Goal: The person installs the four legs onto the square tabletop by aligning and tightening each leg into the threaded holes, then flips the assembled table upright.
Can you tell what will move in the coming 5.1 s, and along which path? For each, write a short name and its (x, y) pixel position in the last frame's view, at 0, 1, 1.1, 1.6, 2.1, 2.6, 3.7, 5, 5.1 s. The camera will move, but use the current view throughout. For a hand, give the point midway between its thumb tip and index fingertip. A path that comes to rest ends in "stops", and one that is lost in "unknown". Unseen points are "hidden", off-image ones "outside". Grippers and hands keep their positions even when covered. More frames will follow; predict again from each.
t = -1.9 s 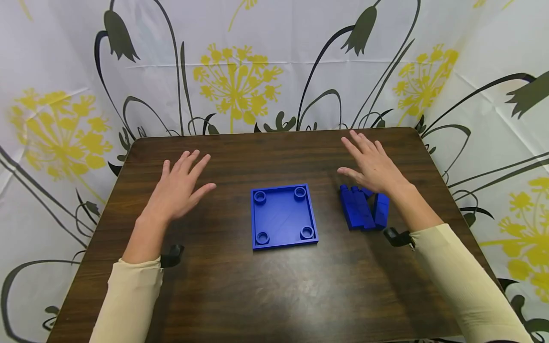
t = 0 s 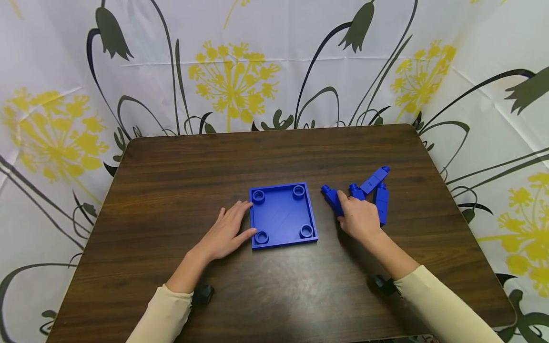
blue plastic table leg: (335, 202) (338, 186) (338, 182) (316, 166) (280, 169) (265, 179) (260, 183) stops
right hand: (327, 205) (328, 187) (327, 181) (305, 164) (267, 167) (251, 177) (243, 181) stops

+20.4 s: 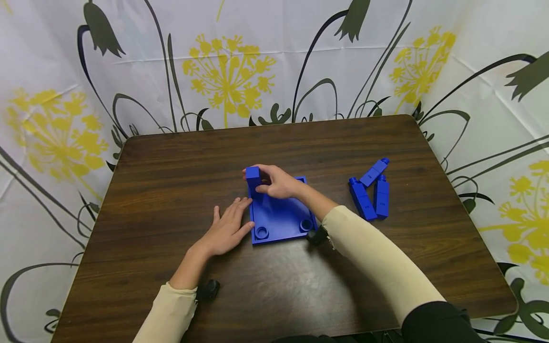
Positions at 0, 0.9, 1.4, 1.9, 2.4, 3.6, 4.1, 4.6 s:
right hand: (240, 181) (243, 183) (243, 182) (243, 182) (243, 181) (361, 171) stops

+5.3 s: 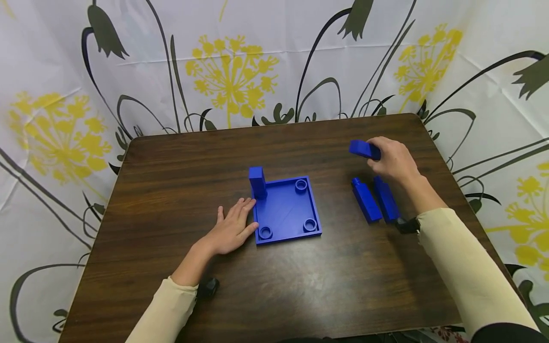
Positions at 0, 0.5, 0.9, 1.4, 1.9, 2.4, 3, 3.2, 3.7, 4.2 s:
blue plastic table leg: (365, 150) (334, 151) (314, 159) (305, 169) (304, 173) (305, 174) (301, 174) stops
right hand: (356, 152) (323, 155) (302, 162) (292, 172) (291, 176) (290, 171) (287, 173) stops

